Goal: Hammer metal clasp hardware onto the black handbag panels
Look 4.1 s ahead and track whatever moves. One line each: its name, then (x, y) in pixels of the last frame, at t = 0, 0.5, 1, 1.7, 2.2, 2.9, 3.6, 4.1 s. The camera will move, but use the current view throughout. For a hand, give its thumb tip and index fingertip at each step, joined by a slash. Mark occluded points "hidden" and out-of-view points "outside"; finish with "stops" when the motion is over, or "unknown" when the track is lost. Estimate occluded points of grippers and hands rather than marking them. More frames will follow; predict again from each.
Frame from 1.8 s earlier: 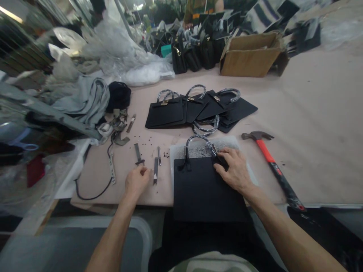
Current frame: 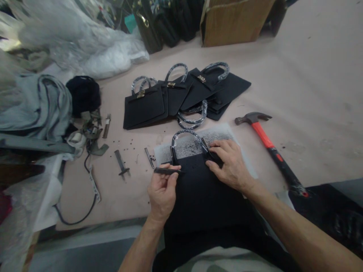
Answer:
red and black claw hammer: (271, 148) (271, 148) (271, 148) (271, 148) (271, 148) (273, 151) (263, 193) hidden
flat dark metal chisel punch: (168, 172) (166, 169) (173, 175) (180, 173) (183, 169) (185, 165) (189, 165) (189, 162)
left hand: (175, 173)/(169, 167) (177, 170)/(173, 166) (180, 174)/(180, 170) (186, 172)/(187, 169) (188, 169)/(190, 167) (189, 170)/(192, 167) stops
right hand: (208, 160)/(208, 153) (209, 159)/(208, 153) (209, 160)/(208, 153) (208, 159)/(208, 154) (209, 160)/(209, 153) (271, 157)/(278, 158) (283, 214)/(297, 219) (314, 215)/(308, 220)

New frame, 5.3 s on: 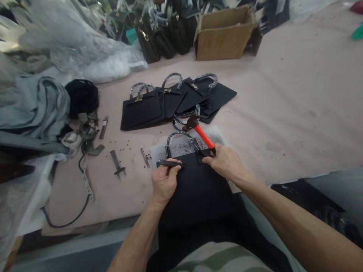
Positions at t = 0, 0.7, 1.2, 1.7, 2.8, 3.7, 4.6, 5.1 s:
red and black claw hammer: (210, 146) (211, 147) (212, 147) (245, 158) hidden (256, 157) stops
flat dark metal chisel punch: (171, 163) (178, 164) (183, 162) (187, 160) hidden (177, 155) (127, 167) (128, 170)
left hand: (179, 166)/(180, 163) (184, 164)/(186, 161) (186, 164)/(189, 161) (188, 164)/(190, 163) unknown
right hand: (204, 158)/(211, 155) (205, 158)/(212, 154) (205, 158)/(212, 155) (242, 171)/(252, 180) unknown

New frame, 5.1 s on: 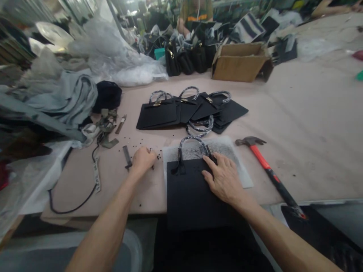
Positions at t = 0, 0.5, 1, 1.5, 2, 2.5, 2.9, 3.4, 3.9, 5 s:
red and black claw hammer: (267, 168) (267, 168) (267, 168) (267, 168) (274, 173) (253, 173) (265, 166) (270, 155) (257, 164) (257, 164)
black handbag panel with handle: (200, 193) (200, 193) (200, 193) (200, 193) (200, 193) (200, 193) (200, 193) (200, 193) (200, 193) (191, 200)
thin round metal hole punch: (151, 158) (191, 156) (189, 162) (194, 161) (195, 159) (197, 163) (198, 162) (199, 161) (195, 162) (160, 137)
left hand: (151, 154)/(150, 157) (193, 158)/(191, 156) (191, 159)/(190, 160) (197, 162)/(199, 164) (198, 162)/(200, 165) (199, 164)/(201, 167) (199, 164)/(202, 167) (199, 164)/(202, 167) (199, 165)/(202, 167) (169, 183)/(158, 173)
right hand: (204, 169)/(203, 156) (204, 170)/(203, 157) (205, 170)/(204, 157) (219, 166)/(218, 153) (257, 164)/(265, 168) (247, 169)/(260, 181) (254, 171)/(263, 184) (259, 156)/(265, 170) (215, 165)/(216, 153) unknown

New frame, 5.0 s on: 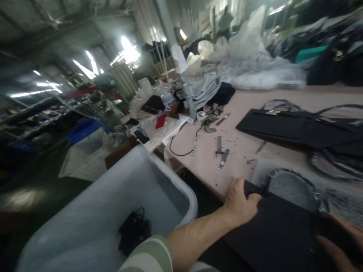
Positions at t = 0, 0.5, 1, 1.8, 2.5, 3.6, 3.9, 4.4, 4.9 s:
black handbag panel with gold clasp: (269, 125) (269, 125) (269, 125) (274, 125) (307, 157) (309, 239) (304, 236) (312, 240) (312, 240)

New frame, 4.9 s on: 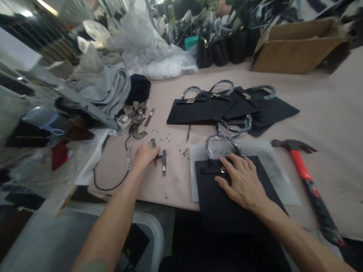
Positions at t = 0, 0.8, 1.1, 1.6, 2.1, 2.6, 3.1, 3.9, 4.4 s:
red and black claw hammer: (307, 180) (307, 180) (307, 180) (307, 180) (307, 180) (307, 180) (307, 180) (358, 156) (336, 170)
metal punch with white wrap and crosspiece: (154, 150) (172, 168) (167, 166) (190, 173) (193, 175) (192, 173) (200, 169) (205, 165) (205, 170)
left hand: (159, 147)/(154, 155) (179, 172)/(175, 166) (176, 168)/(174, 163) (200, 174)/(201, 170) (200, 175)/(202, 172) (200, 174)/(202, 171) (206, 172)/(209, 171) (206, 172)/(213, 169) (206, 172)/(211, 169)
right hand: (218, 175)/(221, 159) (217, 176)/(220, 160) (218, 176)/(221, 160) (218, 176)/(221, 159) (219, 175)/(221, 159) (218, 175)/(221, 159) (243, 171)/(241, 159) (338, 179)/(321, 188) unknown

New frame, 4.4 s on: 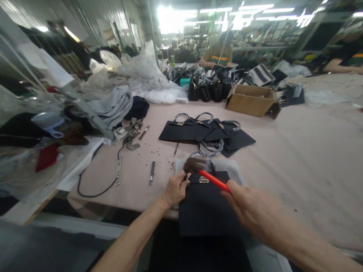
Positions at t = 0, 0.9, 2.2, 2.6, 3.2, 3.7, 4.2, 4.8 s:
red and black claw hammer: (266, 178) (266, 192) stops
metal punch with white wrap and crosspiece: (187, 177) (187, 181) (212, 175) (214, 179) (215, 181) (217, 176) stops
left hand: (187, 179)/(192, 176) (189, 183)/(193, 180) (218, 178)/(221, 175) (219, 181)/(224, 177) stops

